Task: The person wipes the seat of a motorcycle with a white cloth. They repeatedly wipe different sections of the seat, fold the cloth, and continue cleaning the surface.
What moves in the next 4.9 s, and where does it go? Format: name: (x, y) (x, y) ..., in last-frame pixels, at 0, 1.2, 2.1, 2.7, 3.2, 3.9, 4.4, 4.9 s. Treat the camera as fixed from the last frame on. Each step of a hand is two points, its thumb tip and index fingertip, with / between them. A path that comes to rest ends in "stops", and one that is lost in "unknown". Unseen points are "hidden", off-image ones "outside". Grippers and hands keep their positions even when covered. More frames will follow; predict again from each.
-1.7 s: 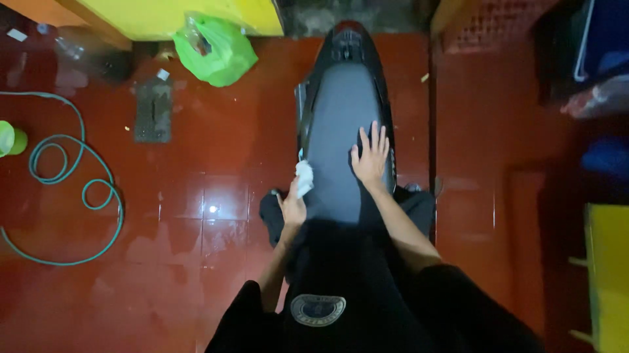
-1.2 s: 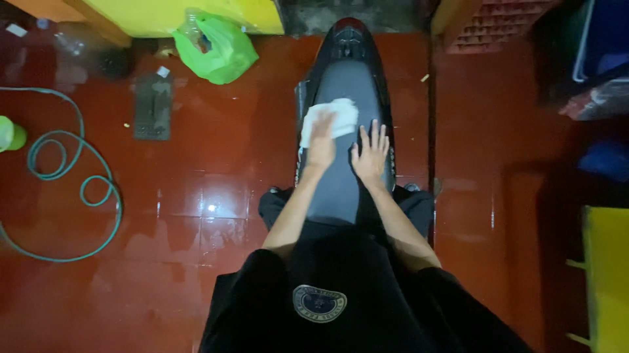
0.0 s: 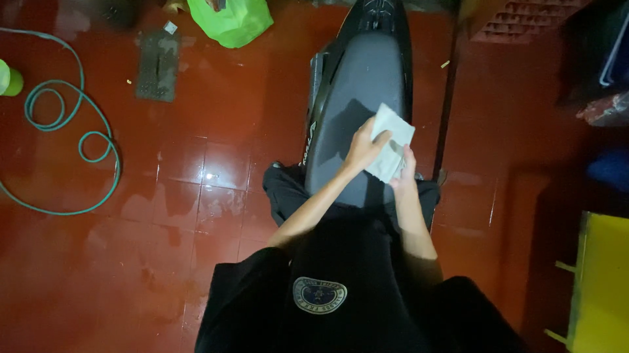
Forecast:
white cloth: (389, 143) (403, 90) (432, 119) (411, 110) (326, 131) (348, 54) (327, 121) (317, 118)
left hand: (393, 134)/(386, 120) (345, 109)/(328, 92) (339, 130)/(324, 116) (339, 131)/(320, 120) (320, 129)/(323, 130) (352, 68)/(352, 37) (320, 139)/(325, 113) (317, 126)/(308, 117)
right hand: (387, 144)/(397, 131) (394, 95)/(409, 94) (419, 125)/(418, 129) (396, 123)/(406, 119) (325, 127)/(330, 116) (378, 112)/(390, 93) (381, 109)/(392, 91) (368, 117)/(382, 98)

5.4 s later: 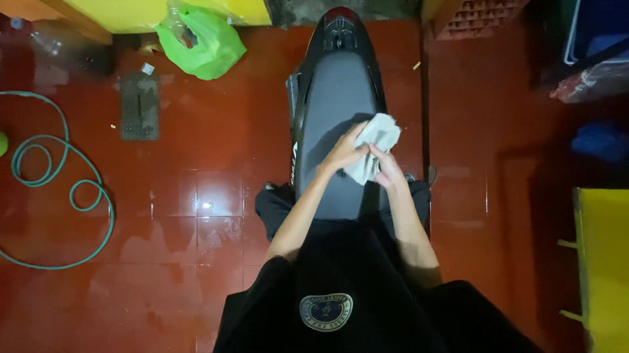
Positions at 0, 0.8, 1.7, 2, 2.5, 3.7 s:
white cloth: (374, 146) (386, 62) (416, 138) (389, 65) (393, 98) (391, 71)
left hand: (371, 147)/(371, 121) (337, 94)/(315, 78) (336, 97)/(319, 79) (336, 99)/(318, 82) (337, 103)/(319, 83) (349, 121)/(345, 98)
right hand: (371, 144)/(373, 140) (379, 72)/(381, 70) (406, 136)/(410, 130) (379, 64)/(388, 52) (380, 107)/(392, 81) (384, 75)/(382, 63)

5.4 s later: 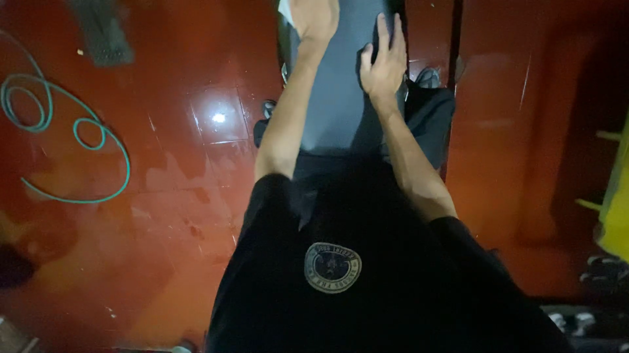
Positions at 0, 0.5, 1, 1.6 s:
white cloth: hidden (330, 38) (350, 108) (347, 93)
right hand: (368, 44)/(383, 16) (375, 34)/(383, 21) (382, 24)/(386, 23) (380, 76)/(351, 72)

